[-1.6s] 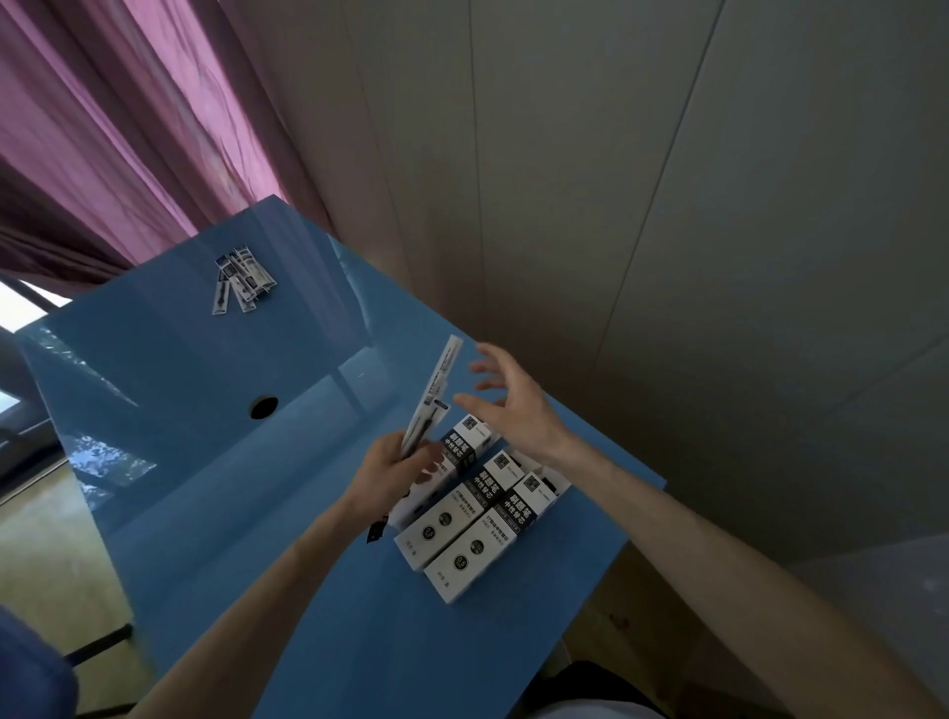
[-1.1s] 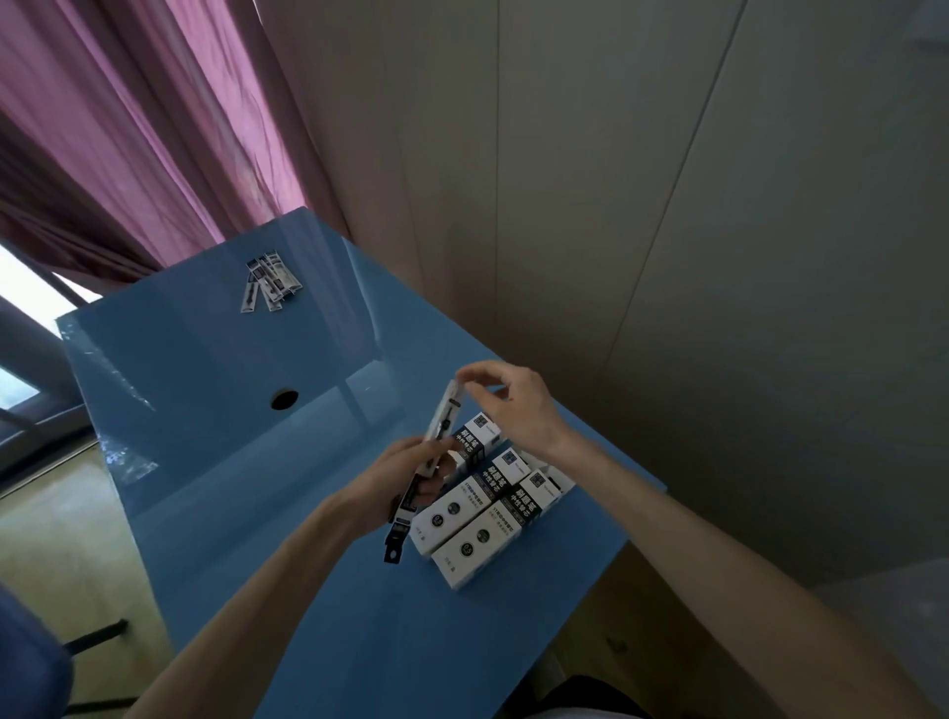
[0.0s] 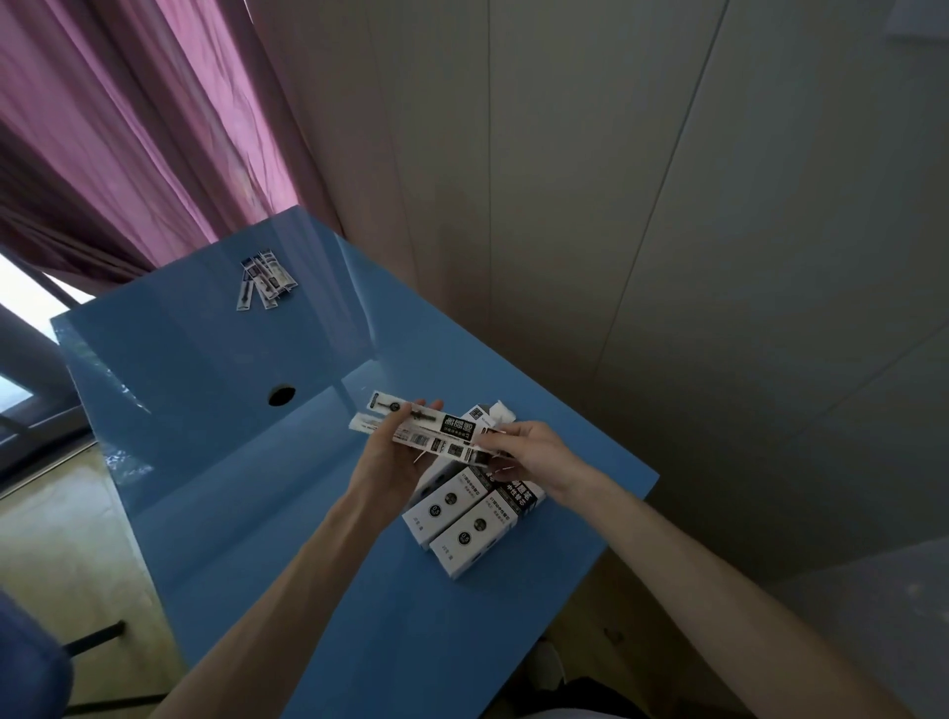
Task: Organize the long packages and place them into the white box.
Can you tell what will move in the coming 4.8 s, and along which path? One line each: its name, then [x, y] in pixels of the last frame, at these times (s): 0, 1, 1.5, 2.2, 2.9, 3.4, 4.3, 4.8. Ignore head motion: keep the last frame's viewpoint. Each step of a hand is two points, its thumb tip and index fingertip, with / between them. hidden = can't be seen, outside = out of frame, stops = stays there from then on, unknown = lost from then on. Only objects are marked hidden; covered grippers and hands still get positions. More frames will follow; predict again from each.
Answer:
bunch of long pen refill packages: [430, 431] [486, 407] [537, 379] [523, 361] [525, 364] [520, 359] [504, 374] [497, 376]
white box with black band: [452, 460] [452, 460] [451, 445] [456, 437] [449, 442] [454, 443] [443, 450] [443, 445]
left hand: [414, 410]/[427, 409] [456, 427]/[452, 413] [466, 452]/[452, 418] [451, 461]/[455, 426] [444, 465]/[445, 423] [450, 470]/[456, 430] [438, 470]/[446, 433] [440, 465]/[444, 424]
right hand: [474, 440]/[471, 443] [514, 399]/[503, 410] [558, 370]/[551, 372] [543, 341]/[533, 351] [546, 337]/[539, 349] [529, 323]/[525, 344] [523, 333]/[507, 335] [515, 355]/[511, 382]

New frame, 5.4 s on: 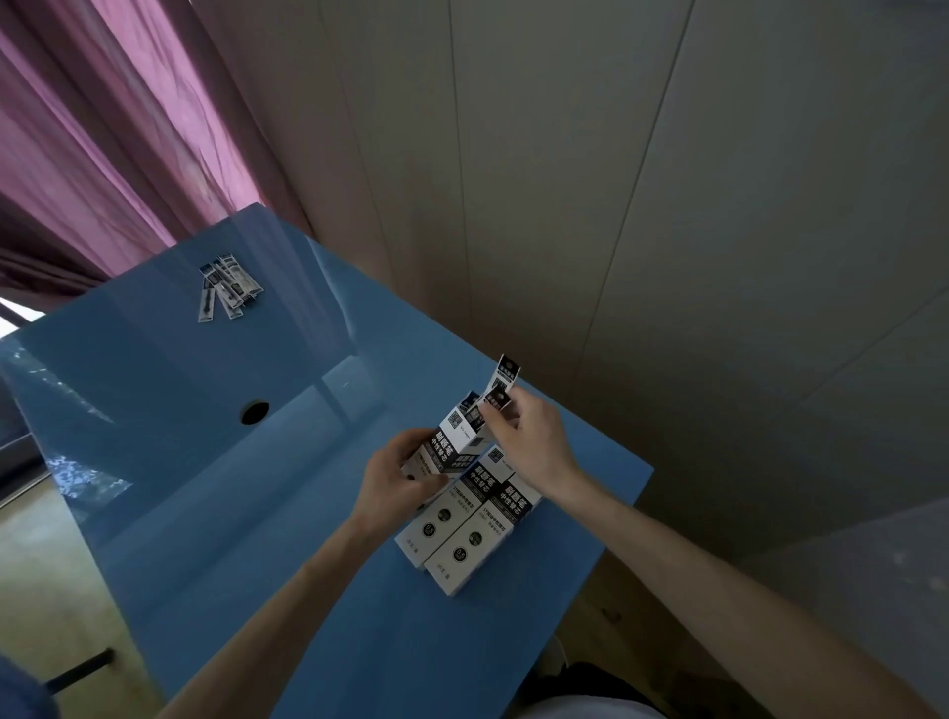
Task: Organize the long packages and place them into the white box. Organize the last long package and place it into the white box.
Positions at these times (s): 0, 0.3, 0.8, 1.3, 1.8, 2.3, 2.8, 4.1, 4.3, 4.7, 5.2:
bunch of long pen refill packages: [483, 403] [492, 409] [495, 425] [490, 445] [483, 438] [473, 433] [480, 421] hidden hidden hidden hidden
left hand: [441, 481]/[437, 438] [447, 483]/[443, 441] [443, 488]/[444, 444] [441, 504]/[446, 455] [437, 503]/[437, 454] [432, 493]/[434, 450] [454, 470]/[440, 432] [395, 506]/[369, 463] [313, 584]/[294, 512] [85, 641]/[57, 562] [22, 506]/[14, 450]
right hand: [476, 401]/[484, 420] [507, 396]/[504, 401] [505, 421]/[492, 422] [499, 457]/[496, 441] [469, 455]/[475, 466] [477, 443]/[464, 450] [492, 439]/[489, 426] [467, 451]/[477, 423] [402, 503]/[426, 460] [236, 564]/[280, 504] [162, 461]/[203, 419]

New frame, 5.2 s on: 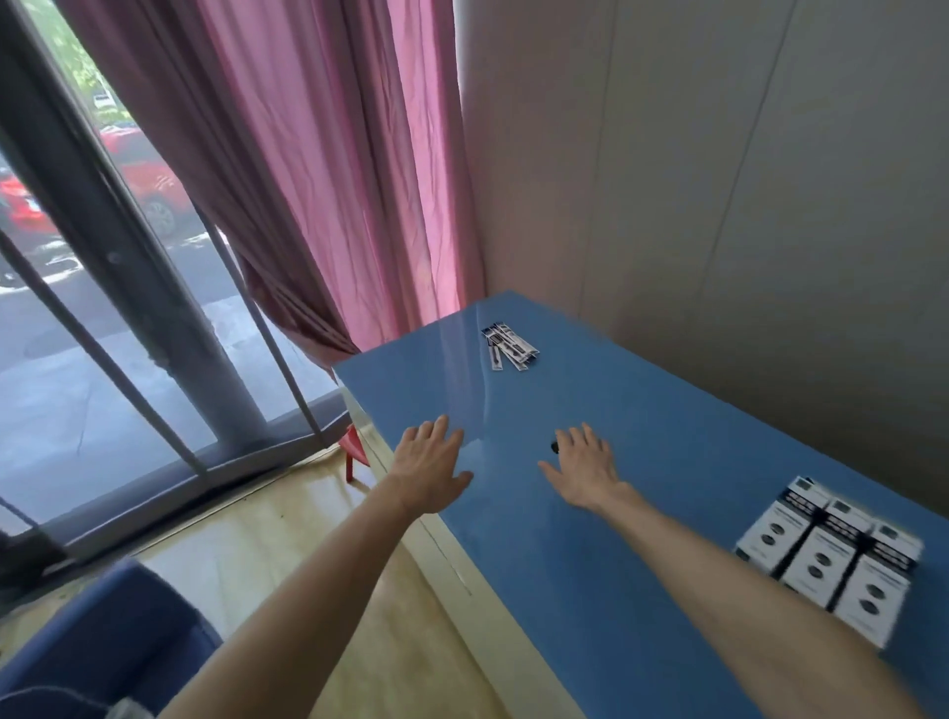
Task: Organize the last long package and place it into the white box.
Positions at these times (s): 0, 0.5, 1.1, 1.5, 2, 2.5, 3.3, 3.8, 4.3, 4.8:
left hand: [472, 468]/[459, 426] [449, 378]/[452, 355] [468, 342]/[482, 328] [475, 343]/[491, 332] [470, 344]/[484, 332] [476, 347]/[489, 338] [477, 345]/[489, 327] [479, 340]/[490, 332] [476, 337]/[481, 327] [478, 344]/[487, 339]
right hand: [543, 459]/[563, 433] [512, 399]/[533, 376] [489, 353]/[509, 342] [486, 357]/[500, 352] [506, 355]/[517, 352] [516, 353]/[514, 352] [532, 347]/[534, 342] [530, 323]/[531, 315] [509, 333]/[533, 332] [485, 365]/[501, 359]

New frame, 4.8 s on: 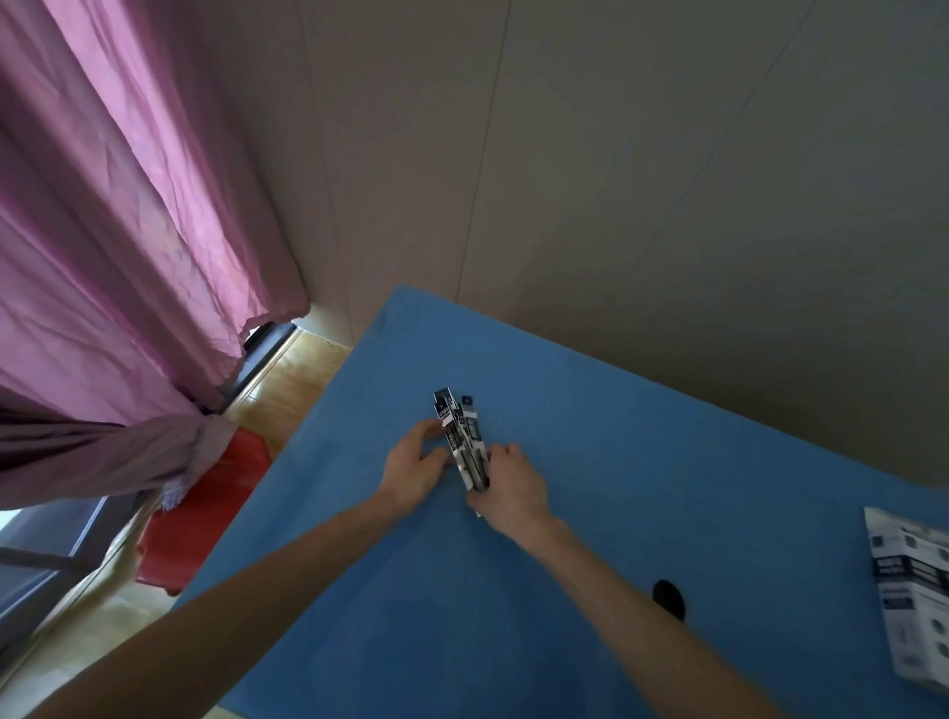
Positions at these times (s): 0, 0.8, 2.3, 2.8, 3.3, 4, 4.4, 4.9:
second bunch of long pen refill packages: [463, 440] [461, 535] outside outside outside outside outside outside
left hand: [442, 455]/[445, 431] [466, 509]/[474, 513] outside outside outside outside outside outside
right hand: [474, 492]/[487, 463] [461, 586]/[464, 570] outside outside outside outside outside outside

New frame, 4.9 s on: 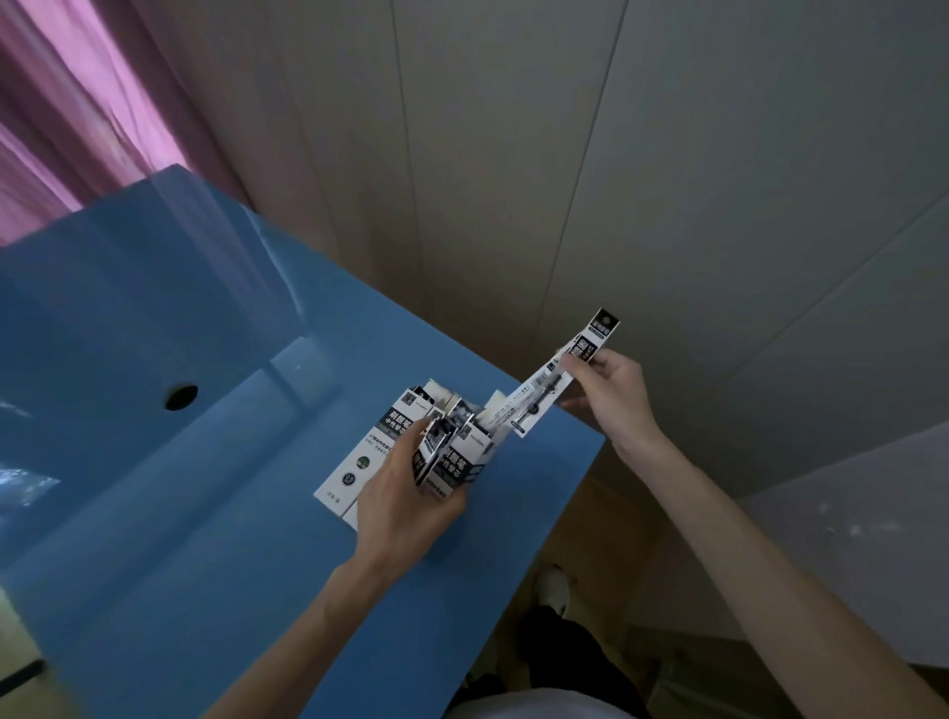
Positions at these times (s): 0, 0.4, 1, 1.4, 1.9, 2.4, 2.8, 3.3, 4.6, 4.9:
second bunch of long pen refill packages: [434, 440] [415, 452] [426, 446] [430, 451] [421, 449] [430, 453] [434, 449] [439, 447] [458, 440] [457, 429]
few long pen refill packages: [555, 378] [507, 356] [506, 403] [532, 358] [527, 372] [502, 388] [505, 386] [499, 408] [498, 417] [496, 417]
left hand: [464, 484]/[427, 419] [456, 483]/[431, 440] [463, 478]/[437, 435] [464, 484]/[436, 440] [459, 485]/[428, 441] [466, 484]/[440, 442] [468, 481]/[443, 438] [467, 484]/[442, 440] [478, 483]/[457, 442] [480, 470]/[461, 438]
right hand: [565, 359]/[558, 361] [520, 329]/[509, 326] [499, 397]/[511, 413] [543, 338]/[545, 325] [535, 352]/[536, 336] [490, 396]/[497, 390] [504, 376]/[508, 375] [499, 402]/[502, 392] [501, 422]/[486, 444] [495, 414]/[484, 437]

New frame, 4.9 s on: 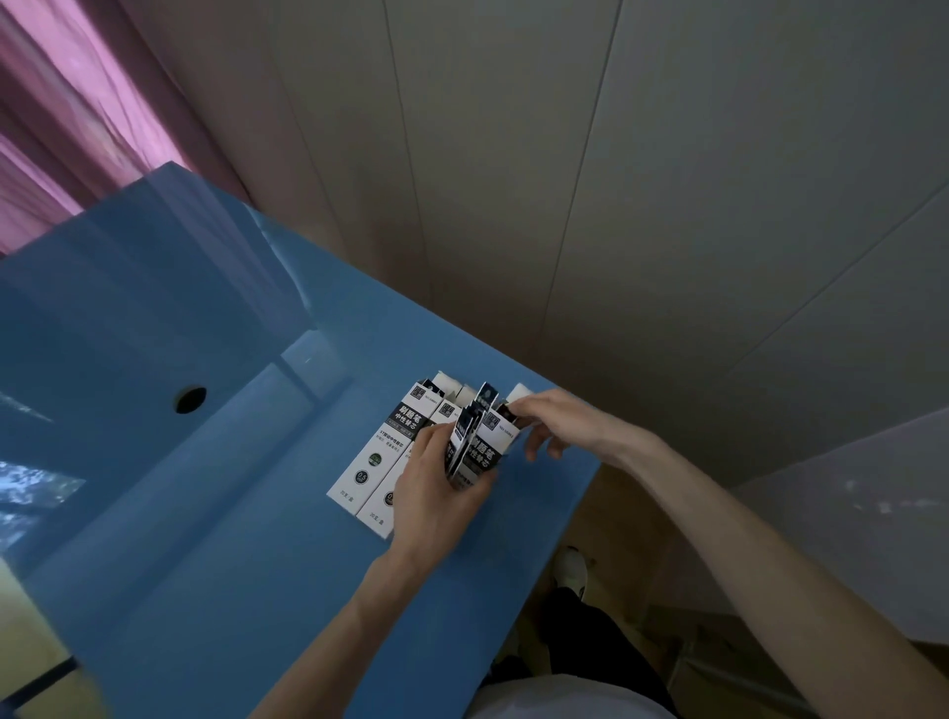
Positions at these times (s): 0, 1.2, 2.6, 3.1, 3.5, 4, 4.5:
second bunch of long pen refill packages: [469, 424] [441, 467] [456, 397] [432, 392] [419, 404] [419, 419] [416, 424]
white box with black band: [400, 479] [400, 479] [441, 427] [449, 417] [438, 426] [432, 457] [424, 468]
white box with black band: [480, 452] [470, 480] stops
few long pen refill packages: hidden [463, 459] [515, 358] [521, 341] [516, 330] [495, 369] [476, 390]
left hand: [494, 464]/[473, 433] [467, 440]/[480, 452] [460, 436]/[441, 393] [461, 433]/[439, 395] [453, 440]/[423, 397] [456, 456]/[416, 408] [458, 456]/[418, 412]
right hand: [508, 406]/[497, 430] [469, 427]/[471, 412] [537, 341]/[537, 340] [541, 324]/[539, 321] [534, 306]/[532, 296] [517, 343]/[516, 324] [465, 383]/[470, 376]

